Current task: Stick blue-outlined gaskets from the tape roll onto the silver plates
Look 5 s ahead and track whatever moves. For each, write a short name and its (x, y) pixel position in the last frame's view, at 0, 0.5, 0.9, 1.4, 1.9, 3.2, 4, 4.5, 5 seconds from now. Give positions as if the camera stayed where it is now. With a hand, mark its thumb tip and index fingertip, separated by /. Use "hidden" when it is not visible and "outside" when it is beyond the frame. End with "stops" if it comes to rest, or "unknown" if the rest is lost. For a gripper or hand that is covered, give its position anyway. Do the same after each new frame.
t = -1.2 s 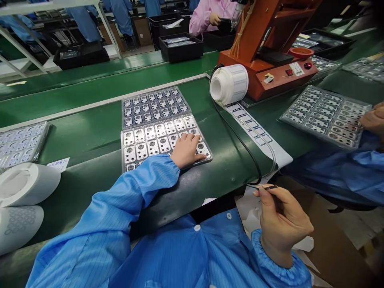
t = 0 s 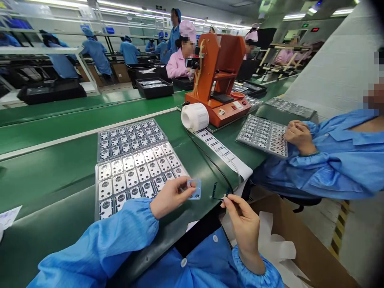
blue-outlined gasket: (221, 192) (208, 192) (204, 196) (200, 195) stops
silver plate with holes: (194, 189) (194, 198) (196, 195) stops
right hand: (225, 200)/(224, 199) (209, 198)/(210, 198) (205, 204)/(207, 203) (202, 205)/(204, 205) (203, 204)/(204, 206) (203, 205)/(202, 206) (203, 205)/(202, 206) (205, 209)/(199, 201) (207, 210)/(201, 200)

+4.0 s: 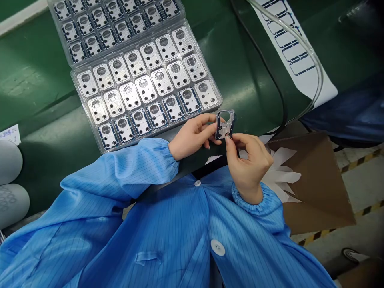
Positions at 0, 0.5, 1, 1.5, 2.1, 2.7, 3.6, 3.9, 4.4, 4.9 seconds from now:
blue-outlined gasket: (226, 126) (223, 123) (224, 124) (224, 124) (224, 123) (226, 127) (225, 128) (226, 128) (223, 143) (234, 128)
silver plate with holes: (225, 125) (223, 122) (224, 123) (224, 123) (224, 123) (226, 127) (225, 128) (226, 128) (223, 143) (234, 128)
left hand: (222, 124)/(226, 125) (219, 123)/(223, 122) (219, 122)/(224, 122) (224, 121)/(224, 122) (222, 121)/(224, 122) (222, 125)/(224, 125) (221, 120)/(226, 124) (225, 127)/(225, 124) (231, 129)/(222, 136) (235, 140)/(215, 152)
right hand: (231, 138)/(228, 140) (232, 143)/(226, 134) (235, 144)/(229, 133) (237, 145)/(232, 130) (225, 147)/(237, 125) (230, 131)/(230, 134) (235, 131)/(229, 137) (234, 132)/(229, 138) (234, 127)/(230, 138) (249, 114)/(239, 130)

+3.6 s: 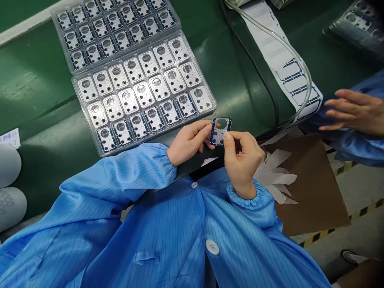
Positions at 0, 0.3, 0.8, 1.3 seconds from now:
blue-outlined gasket: (220, 132) (221, 132) (218, 146) (228, 132)
silver plate with holes: (220, 132) (221, 132) (218, 146) (228, 132)
left hand: (216, 124)/(221, 128) (219, 130)/(220, 127) (225, 133)/(217, 139) (228, 144)/(210, 155)
right hand: (229, 135)/(224, 141) (228, 136)/(224, 141) (228, 131)/(225, 141) (240, 119)/(233, 134)

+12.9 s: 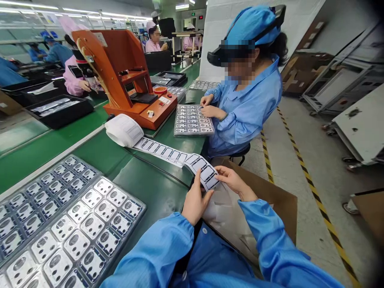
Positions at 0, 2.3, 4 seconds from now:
white gasket tape strip on a roll: (175, 156) (155, 178) (155, 178)
blue-outlined gasket: (209, 180) (183, 227) (153, 233)
left hand: (210, 192)/(199, 171) (154, 287)/(155, 268) outside

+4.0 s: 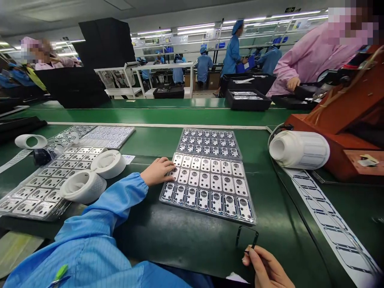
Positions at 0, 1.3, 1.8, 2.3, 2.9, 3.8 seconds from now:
blue-outlined gasket: (247, 238) (277, 252) (267, 242) (248, 237) (249, 235) (248, 233)
silver plate with holes: (173, 173) (241, 239) (244, 231) (246, 232) stops
left hand: (174, 178)/(176, 168) (245, 246)/(242, 237) (247, 231)/(243, 230) (247, 230)/(247, 234) stops
right hand: (248, 256)/(252, 248) (272, 264)/(278, 265) (266, 254)/(268, 257) (252, 250)/(252, 251) stops

